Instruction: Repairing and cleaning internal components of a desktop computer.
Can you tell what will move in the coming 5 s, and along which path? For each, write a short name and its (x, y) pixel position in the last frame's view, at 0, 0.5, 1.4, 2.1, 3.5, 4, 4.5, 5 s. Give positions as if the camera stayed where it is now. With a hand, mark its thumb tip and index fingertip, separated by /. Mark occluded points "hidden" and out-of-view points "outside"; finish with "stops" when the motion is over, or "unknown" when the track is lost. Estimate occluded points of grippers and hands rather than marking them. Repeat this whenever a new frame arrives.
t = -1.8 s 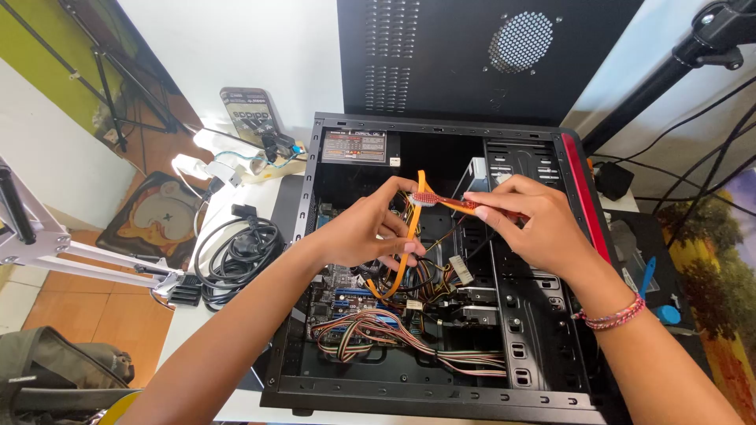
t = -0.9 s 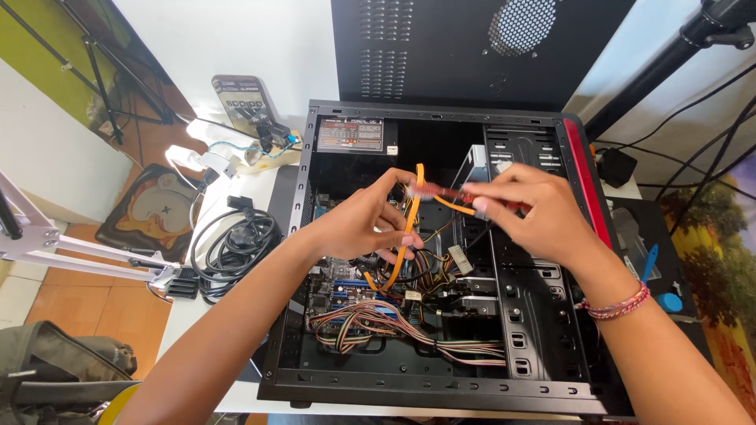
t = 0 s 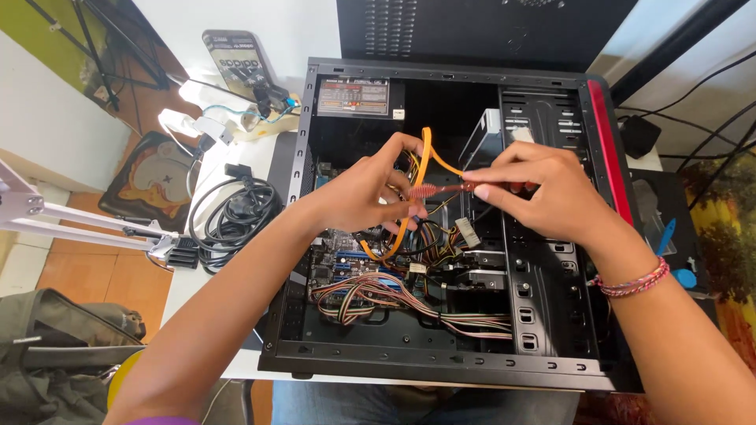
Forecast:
red toothbrush: (467, 188) (467, 177) (448, 130) (469, 160) (472, 161) (470, 169) (473, 157) (473, 159)
orange SATA cable: (410, 207) (408, 203) (427, 218) (407, 199) (412, 209) stops
left hand: (414, 207)/(419, 158) (408, 206)/(417, 159) (427, 236)/(439, 186) (417, 172)/(422, 150) (419, 194)/(427, 156) (412, 196)/(421, 146) (414, 200)/(423, 148) (414, 199)/(422, 153)
right hand: (480, 193)/(468, 175) (481, 183)/(470, 165) (446, 159)/(427, 151) (481, 168)/(465, 148) (485, 168)/(493, 163) (482, 173)/(489, 164) (485, 162)/(494, 156) (486, 166)/(497, 159)

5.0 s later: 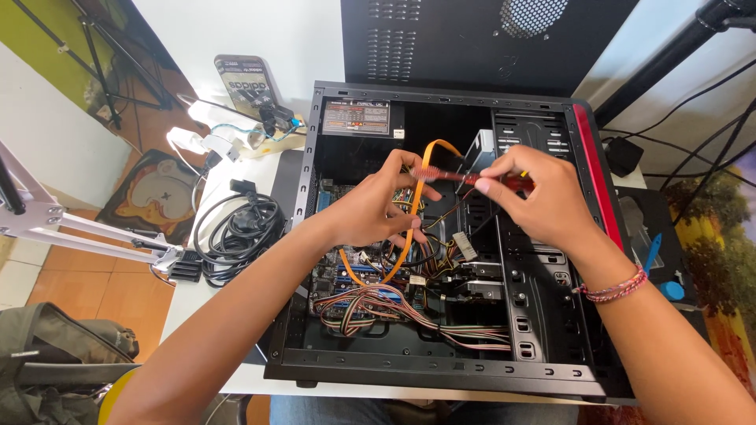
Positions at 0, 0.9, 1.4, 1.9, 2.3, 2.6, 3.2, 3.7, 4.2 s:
red toothbrush: (469, 178) (474, 174) (498, 121) (443, 159) (431, 186) (438, 186) (473, 185) (474, 180) (475, 178)
orange SATA cable: (411, 230) (413, 225) (413, 221) (427, 227) (429, 231) (428, 233) (422, 237) stops
left hand: (413, 215)/(420, 172) (415, 220)/(425, 170) (415, 223)/(425, 176) (437, 216)/(430, 197) (424, 195)/(426, 160) (426, 203)/(438, 162) (419, 211)/(436, 151) stops
right hand: (481, 184)/(491, 178) (485, 180)/(495, 177) (495, 153)/(507, 132) (446, 181)/(438, 171) (439, 200)/(428, 185) (452, 192)/(436, 179) (483, 189)/(480, 176) (483, 185)/(481, 172) (486, 182)/(485, 169)

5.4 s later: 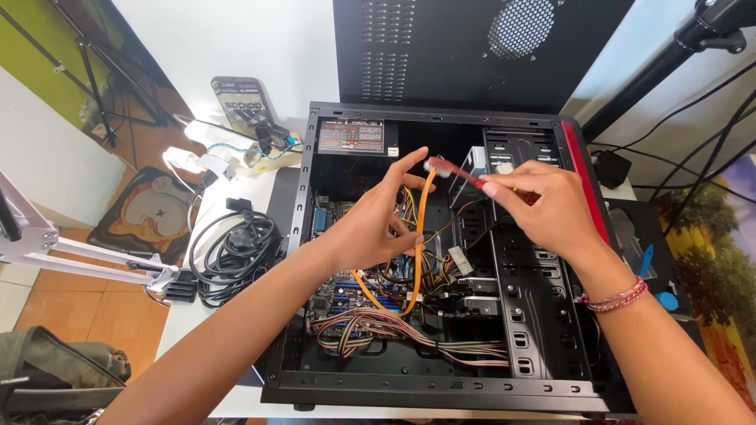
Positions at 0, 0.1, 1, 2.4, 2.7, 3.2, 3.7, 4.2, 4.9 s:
red toothbrush: (478, 182) (472, 189) (478, 163) (456, 194) (468, 197) (471, 199) (468, 205) (473, 201) (470, 209)
orange SATA cable: (418, 255) (418, 254) (421, 266) (421, 266) (394, 273) (401, 270) (395, 276) (396, 280) (402, 284)
left hand: (414, 237)/(421, 147) (413, 237)/(421, 146) (425, 259)/(451, 203) (440, 226)/(441, 206) (415, 190)/(435, 199) (424, 219)/(429, 196) (427, 221)/(427, 208) (430, 227)/(425, 220) (430, 239)/(418, 235)
right hand: (487, 190)/(485, 177) (483, 197)/(477, 184) (481, 189)/(477, 171) (466, 200)/(460, 188) (477, 203)/(471, 192) (481, 205)/(476, 193) (478, 210)/(472, 196) (485, 207)/(480, 193) (480, 215)/(474, 200)

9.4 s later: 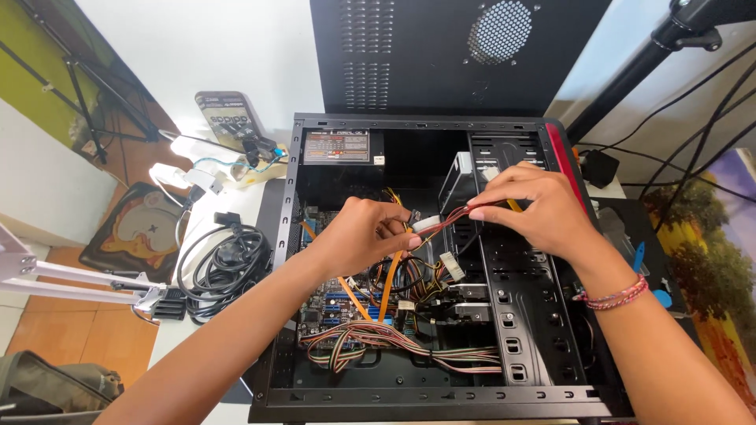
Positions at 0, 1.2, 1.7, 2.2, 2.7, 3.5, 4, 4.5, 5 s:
orange SATA cable: (385, 295) (378, 294) (384, 292) (346, 289) (336, 302) (333, 304) stops
left hand: (417, 240)/(408, 231) (416, 237)/(405, 233) (412, 243)/(394, 228) (404, 228)/(406, 224) (406, 220)/(413, 226) (406, 219)/(419, 237) (408, 224)/(411, 246) (404, 222)/(413, 244) (405, 226)/(408, 249)

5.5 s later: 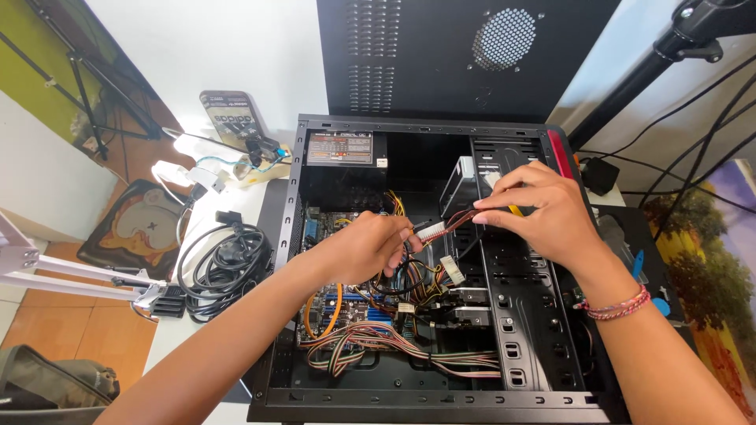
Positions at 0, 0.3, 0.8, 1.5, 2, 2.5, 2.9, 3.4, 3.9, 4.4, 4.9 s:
orange SATA cable: (337, 309) (336, 308) (336, 308) (338, 309) (339, 308) (340, 305) (339, 308) (335, 308) (340, 306) (346, 309) (351, 313)
left hand: (407, 230)/(413, 249) (405, 233)/(406, 247) (408, 228)/(413, 232) (408, 226)/(404, 235) (407, 225)/(404, 231) (410, 219)/(394, 222) (409, 225)/(399, 216) (409, 227)/(396, 221) (404, 208)/(402, 217) (404, 206)/(403, 224) (402, 214)/(405, 218)
right hand: (477, 223)/(476, 202) (471, 225)/(471, 206) (472, 222)/(472, 205) (471, 221)/(474, 204) (471, 220)/(474, 206) (471, 220)/(476, 222) (479, 220)/(488, 219) (472, 221)/(482, 216) (472, 217)/(465, 202) stops

